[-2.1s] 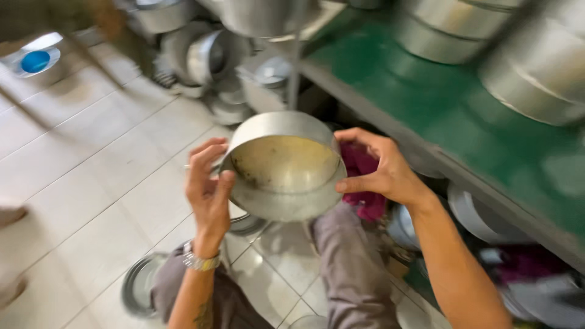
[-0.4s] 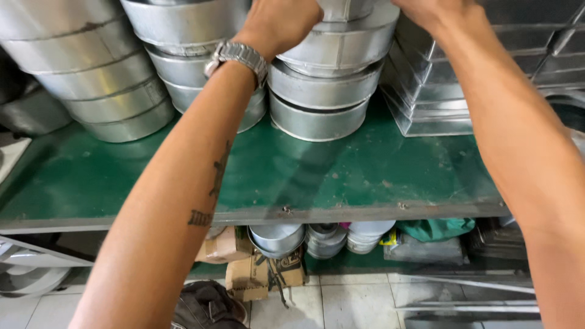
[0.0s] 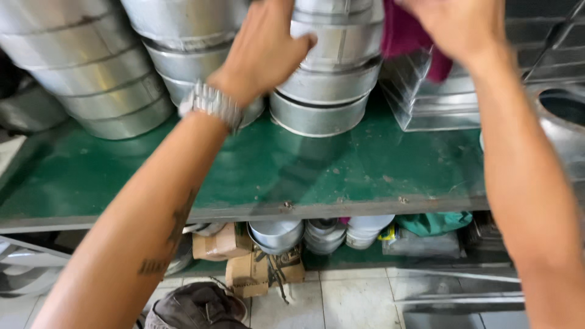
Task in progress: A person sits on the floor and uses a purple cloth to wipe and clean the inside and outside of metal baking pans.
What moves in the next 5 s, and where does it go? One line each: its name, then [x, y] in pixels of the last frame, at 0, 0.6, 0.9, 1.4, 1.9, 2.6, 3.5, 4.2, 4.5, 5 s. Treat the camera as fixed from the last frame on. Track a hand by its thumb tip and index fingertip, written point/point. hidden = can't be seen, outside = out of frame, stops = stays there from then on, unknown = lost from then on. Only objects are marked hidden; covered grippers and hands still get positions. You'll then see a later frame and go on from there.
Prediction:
purple cloth: hidden [284, 147] [237, 184] [164, 243] outside outside outside outside outside outside
left hand: [310, 47]/[300, 10] [277, 160]/[269, 150] [215, 183]/[202, 194] [61, 254]/[81, 253] outside outside outside outside outside outside

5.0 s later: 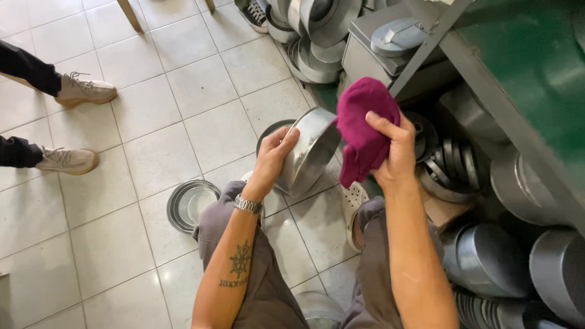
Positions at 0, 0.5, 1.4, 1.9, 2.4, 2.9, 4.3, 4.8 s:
purple cloth: [366, 126] [364, 126] [337, 134] [328, 134] [357, 158] [318, 143] [342, 137] [360, 143]
round metal baking pan: [309, 151] [289, 119] [325, 126] [285, 159] [288, 157] [308, 144] [294, 151] [414, 108]
left hand: [298, 135]/[297, 148] [296, 129]/[295, 142] [301, 147]/[307, 138] [309, 135]/[317, 141] [306, 163]/[324, 149] [301, 147]/[313, 139] [310, 137]/[317, 147] [325, 144]/[325, 164]
right hand: [367, 118]/[374, 107] [388, 113]/[375, 115] [346, 149]/[337, 125] [339, 149]/[316, 136] [369, 136]/[370, 123] [311, 174]/[297, 157] [349, 156]/[337, 124] [383, 126]/[358, 109]

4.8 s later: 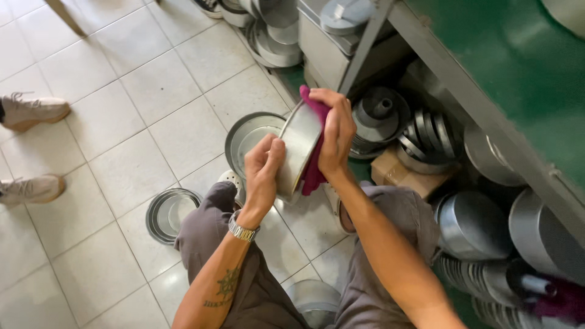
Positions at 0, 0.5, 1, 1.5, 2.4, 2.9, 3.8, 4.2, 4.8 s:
purple cloth: [314, 142] [312, 104] [291, 200] [310, 155] [281, 145] [300, 177] [321, 193] [291, 163] [281, 176]
round metal baking pan: [298, 149] [294, 152] [302, 128] [293, 149] [268, 160] [282, 127] [261, 188] [286, 121] [267, 136]
left hand: [280, 146]/[285, 167] [274, 147]/[287, 173] [292, 170]/[291, 190] [267, 180]/[283, 199] [244, 149]/[263, 173] [265, 162]/[275, 177] [229, 142]/[230, 165] [266, 140]/[234, 108] [233, 149]/[211, 107]
right hand: [334, 120]/[307, 104] [320, 154]/[292, 122] [326, 98]/[316, 91] [317, 130]/[318, 103] [274, 160]/[251, 136] [326, 138]/[300, 142] [312, 208]/[293, 179] [280, 181]/[277, 159] [297, 182]/[273, 169]

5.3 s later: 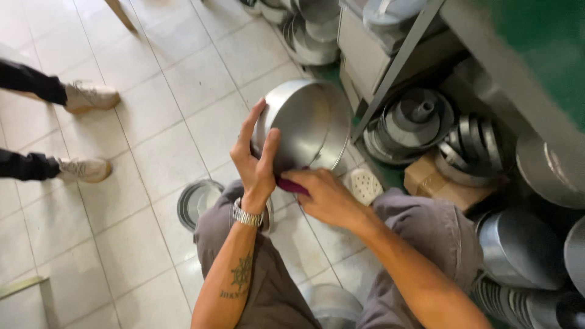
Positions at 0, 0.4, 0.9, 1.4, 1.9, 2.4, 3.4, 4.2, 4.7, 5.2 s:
purple cloth: [292, 186] [361, 156] [357, 146] [332, 159] [342, 152] [355, 142] [329, 154] [315, 137] [296, 148] [312, 175]
round metal baking pan: [302, 131] [346, 133] [345, 126] [328, 129] [334, 133] [339, 130] [289, 136] [316, 141] [317, 151] [309, 150]
left hand: [281, 132]/[265, 102] [337, 170]/[323, 129] [328, 178]/[323, 122] [312, 181]/[307, 121] [318, 184]/[314, 122] [321, 186]/[316, 126] [248, 120]/[242, 99] [274, 116]/[272, 102] [278, 123]/[277, 103] [299, 142]/[277, 112]
right hand: [300, 196]/[281, 178] [371, 122]/[368, 115] [359, 116]/[365, 119] [333, 132]/[342, 131] [351, 121]/[358, 127] [363, 122]/[370, 123] [330, 150]/[325, 138] [333, 114]/[321, 100] [283, 166]/[276, 142] [326, 179]/[328, 168]

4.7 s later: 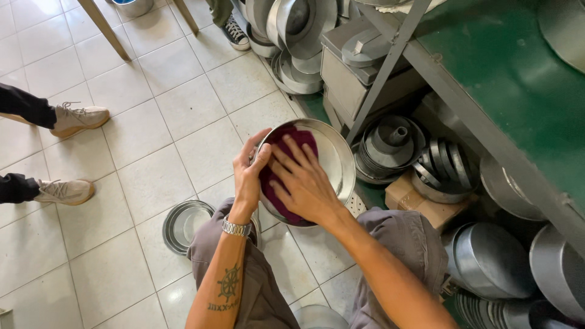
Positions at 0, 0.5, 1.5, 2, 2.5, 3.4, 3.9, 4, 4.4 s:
purple cloth: [285, 169] [300, 196] [330, 168] [327, 170] [329, 166] [335, 166] [333, 171] [322, 178] [334, 171]
round metal baking pan: [304, 171] [297, 170] [309, 159] [315, 151] [318, 148] [311, 158] [315, 157] [313, 157] [319, 155]
left hand: [270, 146]/[268, 129] [289, 162]/[269, 137] [310, 171]/[298, 139] [316, 185]/[295, 134] [314, 189]/[297, 141] [306, 194]/[295, 136] [308, 201]/[301, 146] [313, 200]/[301, 144] [311, 197]/[300, 143]
right hand: [273, 185]/[267, 164] [314, 200]/[315, 190] [329, 159]/[327, 152] [332, 143]/[332, 148] [338, 138]/[337, 148] [344, 138]/[343, 149] [340, 143]/[338, 154] [324, 151]/[325, 160] [336, 144]/[337, 156]

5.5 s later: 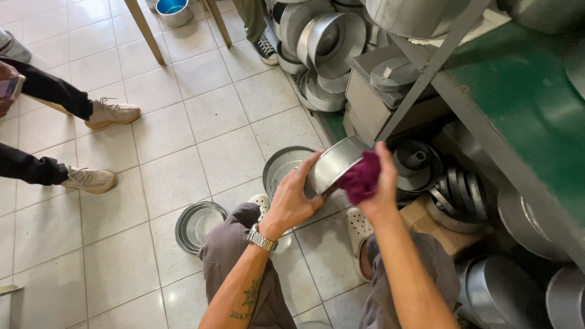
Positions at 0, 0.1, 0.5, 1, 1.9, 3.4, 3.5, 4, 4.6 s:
purple cloth: [360, 177] [372, 174] [344, 188] [344, 185] [354, 177] [335, 193] [309, 209] [350, 176] [317, 178]
round metal baking pan: [338, 166] [343, 166] [335, 167] [332, 167] [330, 189] [322, 171] [317, 171] [314, 177] [313, 187]
left hand: [328, 206]/[323, 156] [327, 208]/[324, 160] [328, 204]/[323, 149] [320, 205]/[322, 151] [314, 173]/[305, 150] [301, 174]/[287, 143] [300, 174]/[285, 145] [281, 165]/[278, 151] [290, 171]/[283, 153]
right hand: [373, 144]/[368, 163] [387, 134]/[379, 156] [347, 157]/[350, 173] [346, 157]/[351, 171] [366, 173]/[372, 173] [327, 221]/[320, 206] [311, 231]/[299, 215] [365, 174]/[354, 154] [309, 191]/[307, 167]

